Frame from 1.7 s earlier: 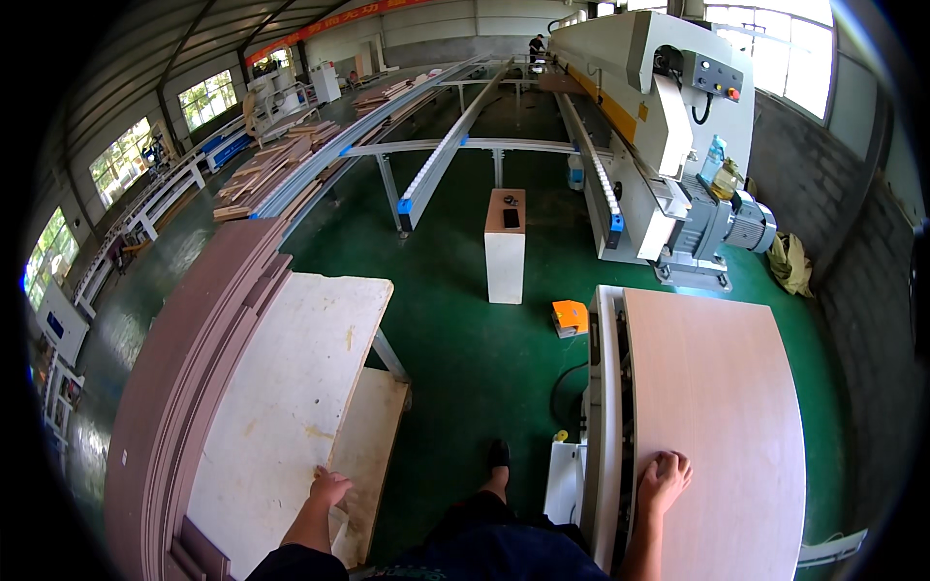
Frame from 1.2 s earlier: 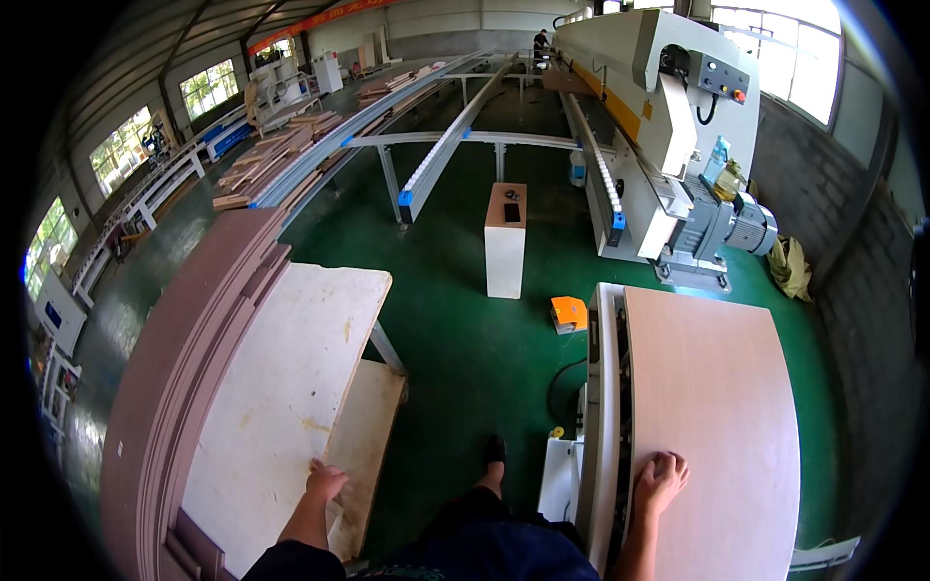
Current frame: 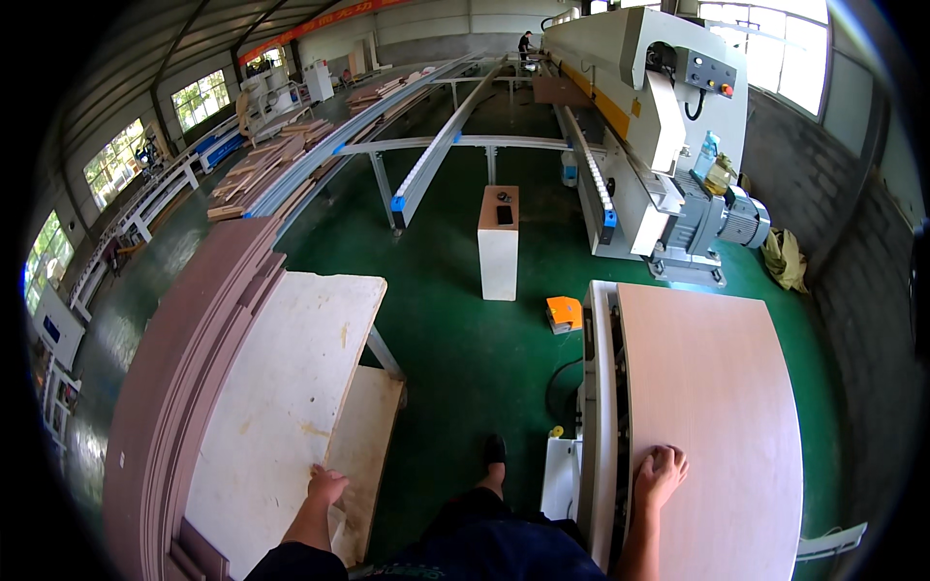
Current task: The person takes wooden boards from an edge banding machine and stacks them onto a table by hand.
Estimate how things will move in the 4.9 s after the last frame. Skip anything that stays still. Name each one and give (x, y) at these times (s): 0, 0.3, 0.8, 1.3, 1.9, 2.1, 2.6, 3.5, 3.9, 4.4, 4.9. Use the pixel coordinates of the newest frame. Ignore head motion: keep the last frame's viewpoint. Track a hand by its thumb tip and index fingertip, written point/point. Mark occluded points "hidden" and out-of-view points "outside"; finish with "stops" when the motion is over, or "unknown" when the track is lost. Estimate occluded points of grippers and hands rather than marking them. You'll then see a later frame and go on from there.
brown wooden board with white label: (558, 90) (558, 90) (558, 90) (558, 90) (558, 90) (558, 90) (558, 90) (558, 90) (558, 90) (522, 107) (576, 152)
left hand: (347, 482)/(340, 477) (347, 481)/(340, 476) (347, 481)/(341, 477) (347, 482)/(342, 478) (347, 481)/(340, 477) (347, 481)/(340, 476) (347, 481)/(341, 479) (420, 501)/(420, 509) (420, 484)/(420, 492) (419, 475)/(421, 482) (483, 333)/(486, 341)
right hand: (654, 460)/(659, 453) (653, 460)/(658, 452) (654, 461)/(660, 453) (654, 461)/(660, 452) (654, 461)/(660, 452) (655, 460)/(660, 452) (641, 456)/(649, 445) (581, 326)/(574, 325) (585, 276)/(575, 284) (603, 260)/(592, 271) (602, 315)/(597, 323)

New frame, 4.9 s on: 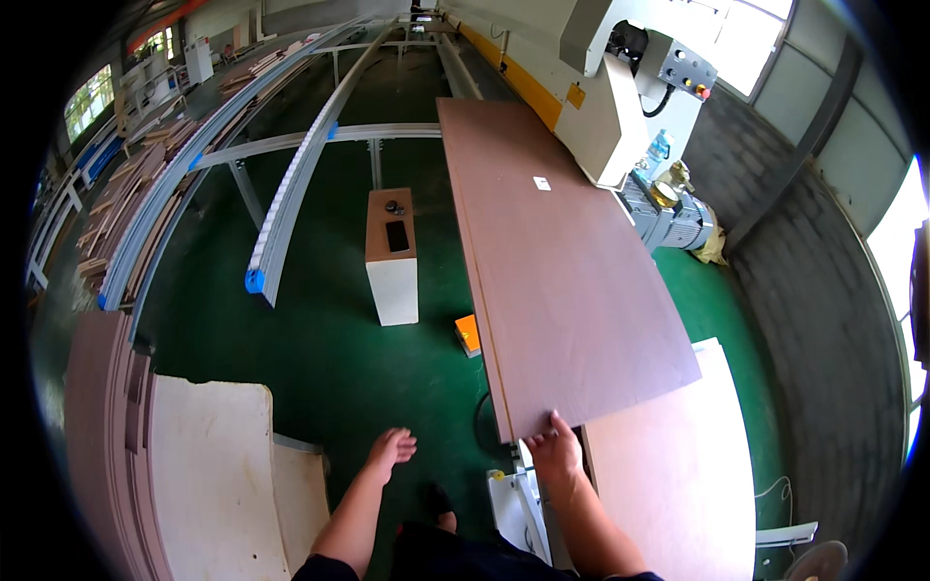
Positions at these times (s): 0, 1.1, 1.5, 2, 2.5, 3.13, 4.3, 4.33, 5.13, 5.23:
brown wooden board with white label: (552, 247) outside outside outside (672, 566) outside hidden hidden hidden hidden
left hand: (404, 432)/(409, 436) (519, 403)/(527, 399) (518, 434)/(528, 429) (488, 391)/(500, 389) (496, 440)/(508, 438) (491, 546)/(502, 535) outside outside outside outside
right hand: (555, 414)/(548, 422) (596, 580)/outside outside outside outside outside outside outside outside outside

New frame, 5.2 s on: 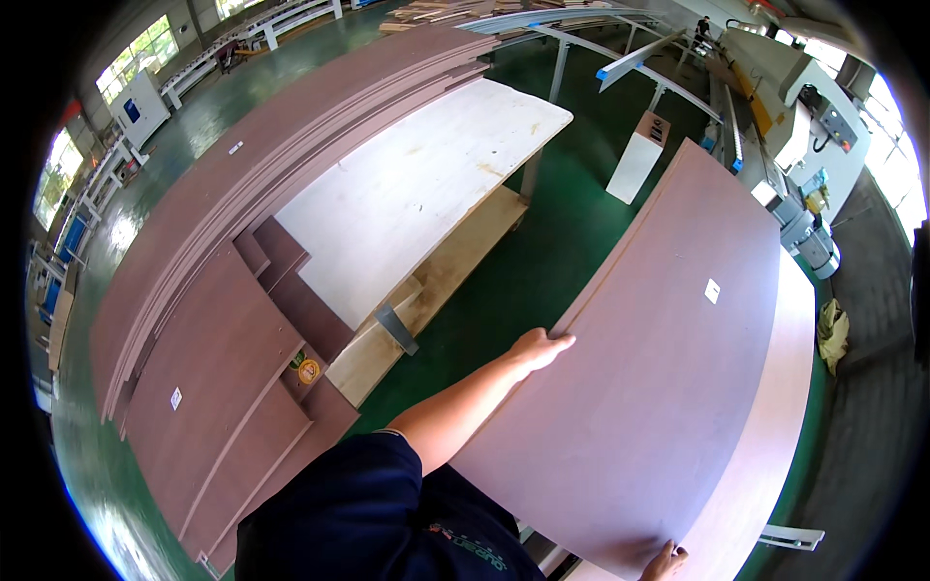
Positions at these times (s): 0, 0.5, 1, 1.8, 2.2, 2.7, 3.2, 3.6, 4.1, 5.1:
brown wooden board with white label: (654, 353) (636, 338) (609, 313) (569, 271) (518, 240) (487, 235) (464, 230) (454, 217) (447, 205) (444, 220)
left hand: (571, 337)/(550, 346) (522, 294)/(493, 312) (504, 259)/(477, 273) (447, 243)/(434, 266) (391, 240)/(385, 264) (372, 245)/(367, 263) (377, 207)/(366, 224) (383, 195)/(362, 193) (393, 222)/(377, 208) unknown
right hand: (671, 535)/(671, 541) (624, 543)/(619, 546) (597, 523)/(590, 522) (616, 484)/(602, 480) (604, 443)/(589, 441) (597, 417)/(583, 415) (545, 347)/(545, 356) (505, 308)/(508, 315) (471, 294)/(477, 300) (491, 231)/(513, 228)

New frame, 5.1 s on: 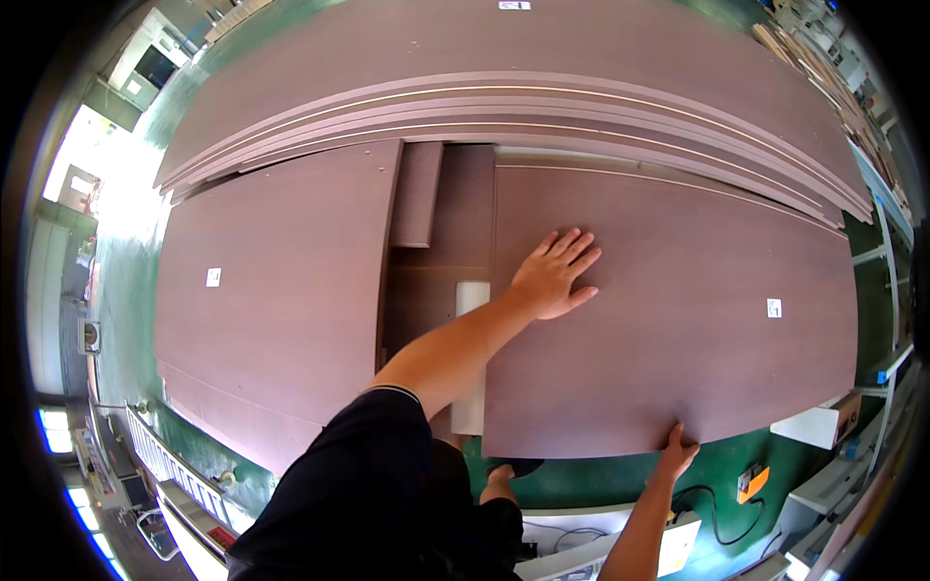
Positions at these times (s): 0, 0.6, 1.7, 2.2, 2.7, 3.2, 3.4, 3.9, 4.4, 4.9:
brown wooden board with white label: (661, 312) (658, 315) (638, 303) (681, 286) (684, 260) stops
right hand: (676, 425)/(691, 434) (692, 429)/(694, 433) (652, 416)/(662, 422) (603, 458)/(611, 457) outside outside outside outside outside outside

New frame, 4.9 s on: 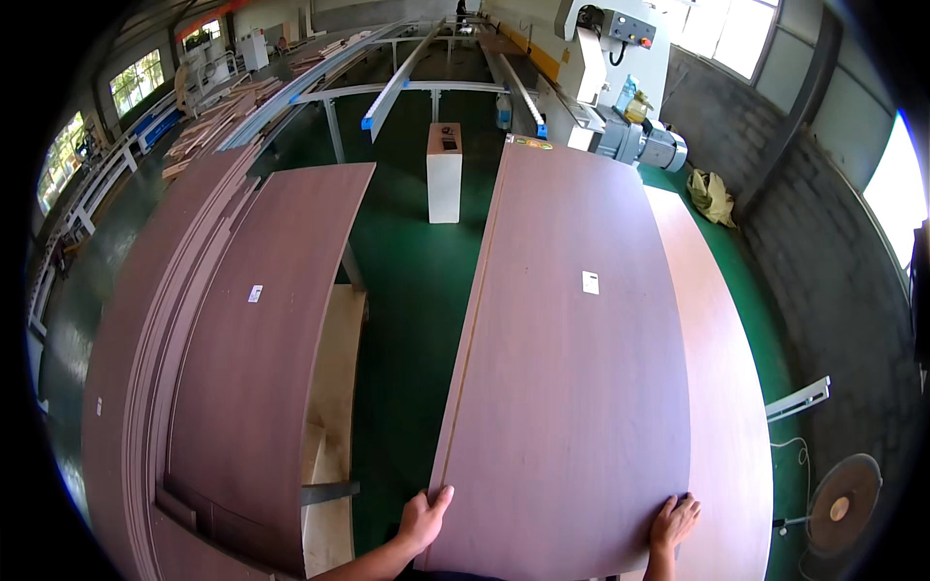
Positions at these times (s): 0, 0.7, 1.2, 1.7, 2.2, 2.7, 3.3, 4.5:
brown wooden board with white label and yellow sticker: (574, 346) (550, 381) (522, 401) (508, 405) (409, 399) (343, 408) (315, 388) (251, 382)
left hand: (448, 489)/(443, 502) (400, 470)/(404, 487) (386, 447)/(376, 468) (348, 443)/(345, 462) (274, 478)/(283, 497) (246, 499)/(257, 512) (222, 449)/(232, 465) (257, 470)/(228, 457)
right hand: (675, 499)/(688, 497) (646, 531)/(660, 528) (655, 511)/(637, 534) (636, 516)/(618, 518) (602, 523)/(597, 534) (550, 503)/(548, 512) (469, 461)/(466, 459) (327, 470)/(340, 454)

